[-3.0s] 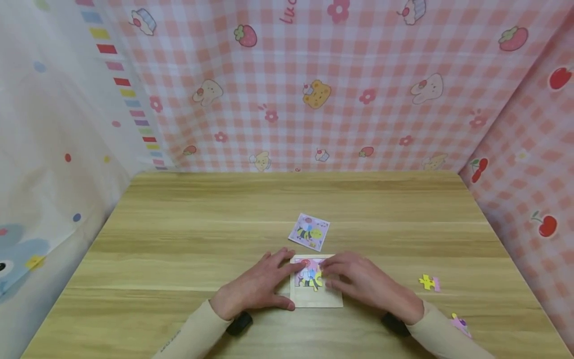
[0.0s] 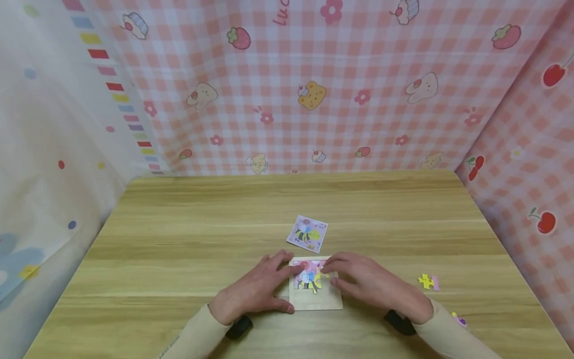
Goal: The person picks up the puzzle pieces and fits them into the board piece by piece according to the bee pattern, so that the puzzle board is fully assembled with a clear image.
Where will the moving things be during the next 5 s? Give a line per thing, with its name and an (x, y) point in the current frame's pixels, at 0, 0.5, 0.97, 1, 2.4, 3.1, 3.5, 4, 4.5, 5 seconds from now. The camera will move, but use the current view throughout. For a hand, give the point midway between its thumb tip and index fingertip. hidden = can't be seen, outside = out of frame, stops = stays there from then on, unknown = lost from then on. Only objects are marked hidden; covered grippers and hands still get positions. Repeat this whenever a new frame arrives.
right hand: (324, 274) (343, 264) (367, 258) (368, 257) (426, 259) (424, 273) (423, 276) (423, 279) (425, 277) (428, 274)

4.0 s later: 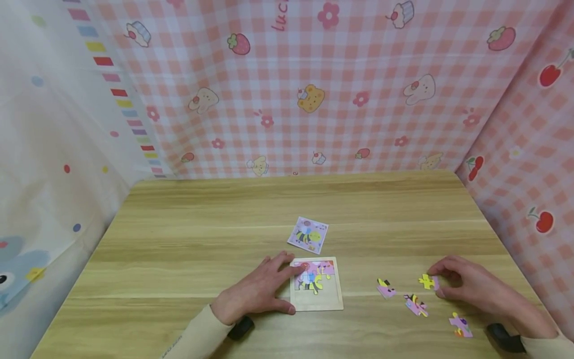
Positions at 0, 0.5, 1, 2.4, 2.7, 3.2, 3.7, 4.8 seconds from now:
yellow and pink puzzle piece (bee face): (430, 282) (431, 283) (433, 283) (421, 277) (413, 275) (399, 276) (386, 276) (359, 276)
right hand: (424, 279) (426, 278) (429, 274) (419, 267) (413, 265) (399, 267) (387, 266) (359, 266)

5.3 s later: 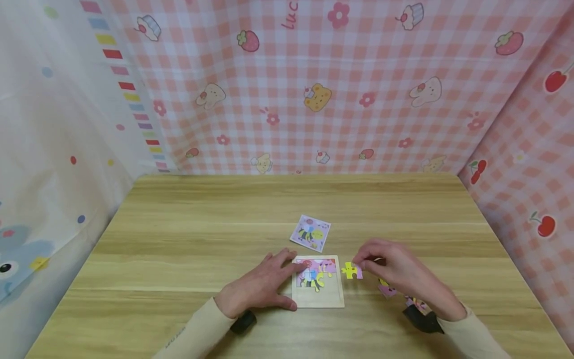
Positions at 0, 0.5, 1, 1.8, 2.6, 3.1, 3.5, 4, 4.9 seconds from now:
yellow and pink puzzle piece (bee face): (352, 270) (340, 275) (330, 278) (327, 279) stops
right hand: (352, 261) (340, 264) (332, 265) (329, 268) (333, 281) (333, 285) (332, 283) (329, 282) (327, 282)

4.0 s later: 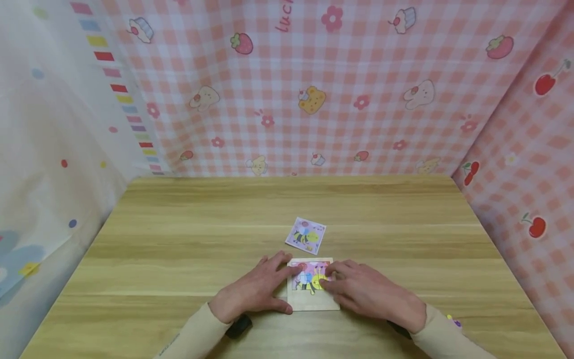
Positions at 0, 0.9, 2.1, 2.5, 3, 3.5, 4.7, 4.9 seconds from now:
right hand: (324, 285) (323, 284) (331, 288) (333, 286) (359, 274) (372, 279) (376, 278) (371, 276)

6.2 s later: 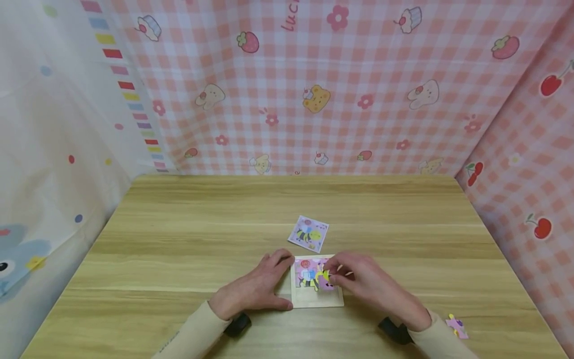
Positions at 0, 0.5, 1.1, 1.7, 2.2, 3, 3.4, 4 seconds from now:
pink corner puzzle piece (bee tail): (325, 281) (314, 281) (308, 286) (305, 289) (304, 292) stops
right hand: (325, 272) (313, 272) (306, 275) (304, 277) (303, 280) (301, 284) (305, 283) (306, 290)

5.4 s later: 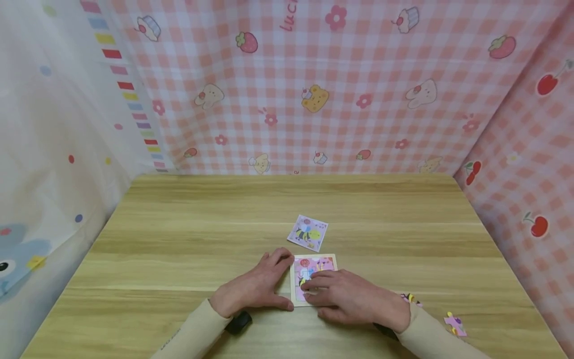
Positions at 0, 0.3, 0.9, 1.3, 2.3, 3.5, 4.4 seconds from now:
pink edge puzzle piece (bee belly and legs): (412, 299) (412, 299) hidden hidden (412, 303) (408, 298) (394, 291)
right hand: (309, 300) (310, 298) (345, 278) (365, 276) (397, 296) (396, 293) (389, 282)

